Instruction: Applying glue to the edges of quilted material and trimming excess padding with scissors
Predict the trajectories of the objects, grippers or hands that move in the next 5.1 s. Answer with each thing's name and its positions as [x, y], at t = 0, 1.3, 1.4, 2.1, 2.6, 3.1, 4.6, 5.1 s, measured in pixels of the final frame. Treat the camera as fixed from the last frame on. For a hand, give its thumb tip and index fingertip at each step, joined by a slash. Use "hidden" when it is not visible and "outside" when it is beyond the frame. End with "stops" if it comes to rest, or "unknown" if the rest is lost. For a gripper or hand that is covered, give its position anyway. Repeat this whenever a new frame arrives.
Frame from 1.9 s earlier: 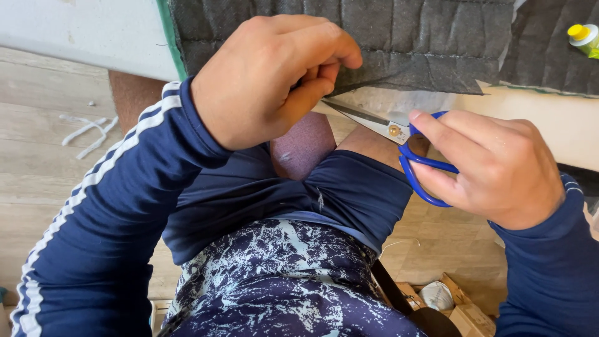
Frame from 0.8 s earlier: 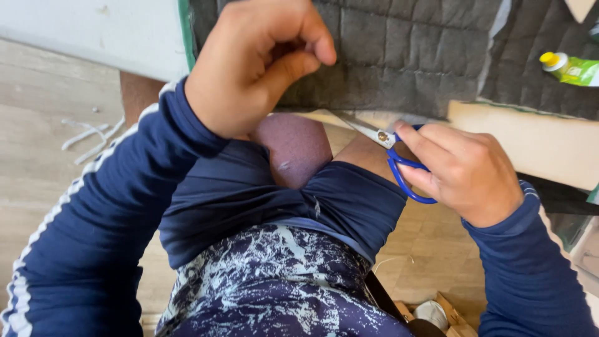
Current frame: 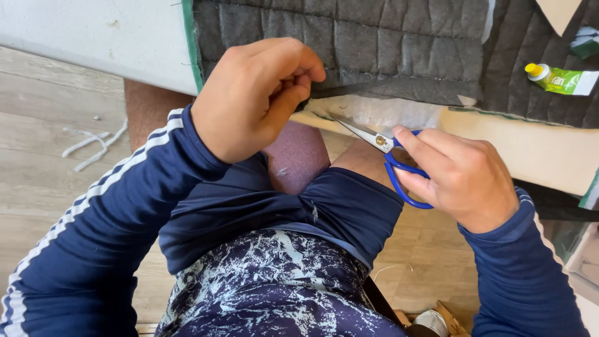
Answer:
blue-handled scissors: [383, 142] [374, 140] [374, 140] [375, 145] [390, 164] [353, 135] stops
gray quilted panel with green-edged slot: [342, 28] [333, 36] [333, 36] [365, 40] [354, 35] [355, 37] [348, 39] [363, 30]
left hand: [301, 82]/[317, 80] [296, 91]/[315, 87] [296, 92]/[313, 87] [324, 96]/[343, 96] [331, 96]/[311, 93] [302, 81]/[323, 82] [294, 78]/[309, 76] [289, 69]/[295, 52]
right hand: [398, 161]/[399, 130] [391, 165]/[389, 127] [391, 162]/[389, 127] [387, 166]/[389, 136] [402, 185]/[403, 155] [367, 158]/[371, 126] [367, 154]/[370, 123] [365, 155]/[365, 124]

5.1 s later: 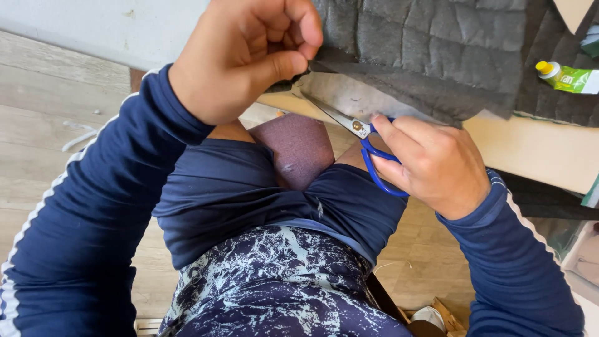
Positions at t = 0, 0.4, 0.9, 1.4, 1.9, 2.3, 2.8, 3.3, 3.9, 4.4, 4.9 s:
blue-handled scissors: [360, 128] [363, 131] [375, 139] [360, 130] [355, 131] [354, 132] [360, 138] [352, 135] [348, 129] [347, 130] [354, 136]
gray quilted panel with green-edged slot: [384, 23] [372, 36] [375, 45] [367, 44] [367, 43] [367, 33] [370, 24] [364, 26] [362, 31] [364, 24] [360, 28]
left hand: [306, 62]/[314, 45] [321, 94]/[322, 64] [285, 74]/[313, 56] [288, 76]/[314, 57] [286, 75]/[317, 57] [287, 73]/[305, 53] [267, 73]/[307, 55] [275, 74]/[304, 55] [272, 73]/[300, 57] [271, 68]/[282, 50] [262, 72]/[283, 44]
right hand: [375, 151]/[376, 119] [376, 153]/[376, 120] [393, 158]/[391, 128] [377, 150]/[379, 120] [369, 155]/[372, 121] [369, 156]/[372, 122] [378, 159]/[379, 126] [370, 155]/[370, 122] [364, 150]/[367, 118] [362, 155]/[364, 122] [373, 157]/[373, 125]

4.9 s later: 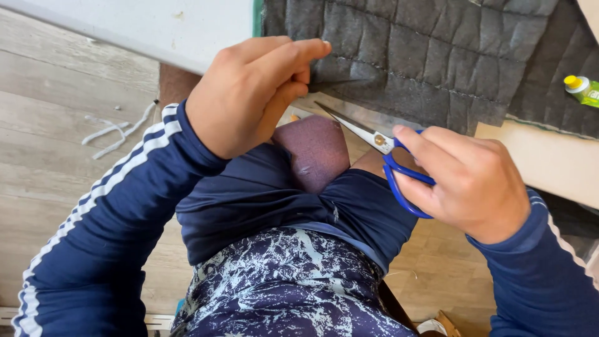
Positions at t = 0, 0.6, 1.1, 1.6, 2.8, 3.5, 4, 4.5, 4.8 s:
blue-handled scissors: [382, 142] [372, 140] [367, 136] [364, 136] [370, 142] [361, 138] [368, 144] [360, 138] [355, 136]
left hand: [301, 76]/[325, 51] [303, 80]/[332, 55] [305, 82]/[332, 59] [299, 74]/[324, 51] [298, 81]/[325, 68] [296, 78]/[322, 67] [287, 74]/[311, 50] stops
right hand: [400, 163]/[402, 132] [391, 160]/[391, 128] [385, 159]/[387, 123] [379, 161]/[381, 127] [388, 163]/[389, 129] [377, 163]/[380, 129] [385, 163]/[386, 134] [377, 159]/[378, 127] [372, 159]/[373, 126]

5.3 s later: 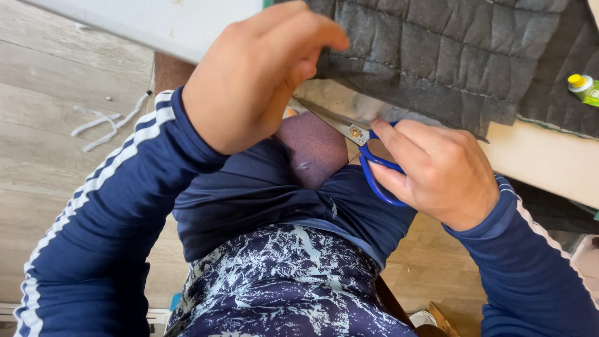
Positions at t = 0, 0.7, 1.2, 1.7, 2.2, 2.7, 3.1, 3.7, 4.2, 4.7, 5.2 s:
blue-handled scissors: [358, 135] [381, 223] [451, 227] [484, 220] [485, 208] [462, 151] [505, 82] [532, 174] [473, 198] [451, 202] [451, 199]
gray quilted panel with green-edged slot: [416, 33] [437, 30] [467, 19] [431, 3] [403, 17] [407, 11] [397, 7] [466, 20] [422, 16] [415, 17] [422, 17]
left hand: [305, 59]/[339, 47] [407, 110]/[428, 96] [447, 102]/[451, 99] [401, 67]/[409, 46] [269, 36]/[274, 28] [271, 31]/[286, 32] [258, 20]/[252, 41] [403, 192]/[416, 169] [432, 151]/[447, 117] [430, 151]/[441, 118] [453, 119]/[440, 114]
right hand: [372, 158]/[376, 124] [373, 256]/[404, 187] [445, 248]/[423, 221] [494, 237]/[441, 226] [442, 209]/[461, 184] [455, 156]/[482, 123] [489, 90]/[508, 62] [492, 173]/[539, 153] [443, 207]/[474, 175] [427, 214]/[455, 188] [430, 211]/[458, 183]

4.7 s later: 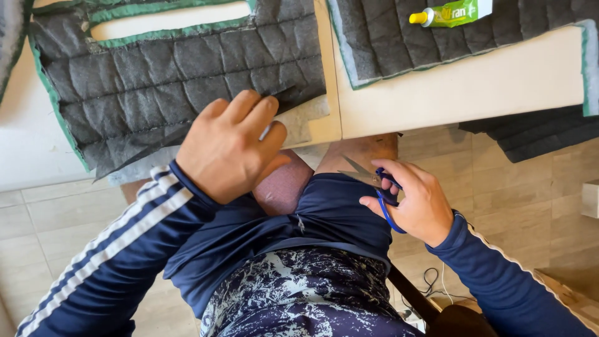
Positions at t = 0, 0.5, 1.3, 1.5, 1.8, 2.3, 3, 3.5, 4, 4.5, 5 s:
blue-handled scissors: [377, 181] [376, 178] [324, 208] [292, 214] [279, 195] [281, 198] [288, 196] [289, 196] [368, 146] [343, 131] [343, 134]
gray quilted panel with green-edged slot: [183, 80] [179, 80] [180, 82] [178, 79] [176, 79] [176, 80] [176, 84] [178, 83] [174, 85] [176, 87] [179, 98]
left hand: [293, 157]/[271, 130] [282, 126]/[265, 129] [285, 142]/[265, 129] [277, 127]/[259, 133] [279, 129]/[259, 134] [285, 142]/[254, 142] [279, 144]/[272, 147] [278, 132]/[284, 122] [268, 128]/[276, 122] [266, 129]/[269, 122] [265, 147]/[267, 128]
right hand: [362, 202]/[373, 166] [364, 198]/[373, 160] [328, 195]/[321, 179] [304, 190]/[293, 183] [292, 175]/[280, 167] [290, 177]/[280, 171] [296, 177]/[288, 167] [300, 180]/[290, 167] [386, 140]/[384, 105] [357, 125]/[366, 95] [349, 154]/[367, 102]

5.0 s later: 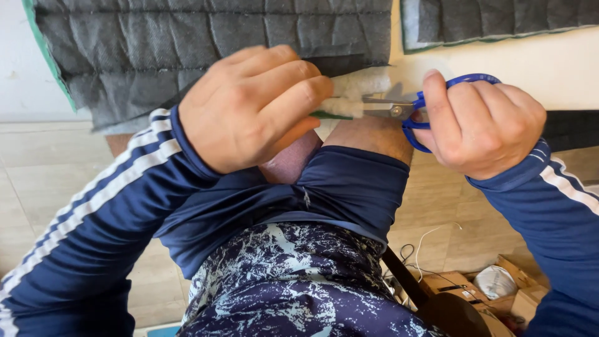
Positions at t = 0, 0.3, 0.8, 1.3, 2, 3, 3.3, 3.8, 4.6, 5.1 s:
blue-handled scissors: [398, 110] [398, 109] [404, 108] [383, 106] [383, 106] [341, 109] [347, 105] [339, 104] [311, 110] [320, 106]
gray quilted panel with green-edged slot: [220, 28] [211, 27] [263, 36] [276, 44] [267, 46] [254, 50] [227, 55] [200, 65] [206, 59] hidden
left hand: [325, 115]/[326, 91] [295, 140]/[287, 62] [270, 86]/[252, 91] [266, 85]/[265, 78] [242, 84]/[226, 97] [233, 89]/[222, 88] [193, 92]/[187, 104] [151, 88]/[154, 113] [192, 119]/[157, 106] unknown
right hand: [404, 135]/[434, 75] [409, 126]/[432, 74] [442, 112]/[436, 71] [422, 103]/[424, 61] [413, 105]/[416, 76] [348, 128]/[375, 62] [349, 132]/[381, 68] [370, 99]/[371, 52] [307, 142]/[347, 70] [308, 106]/[346, 53]

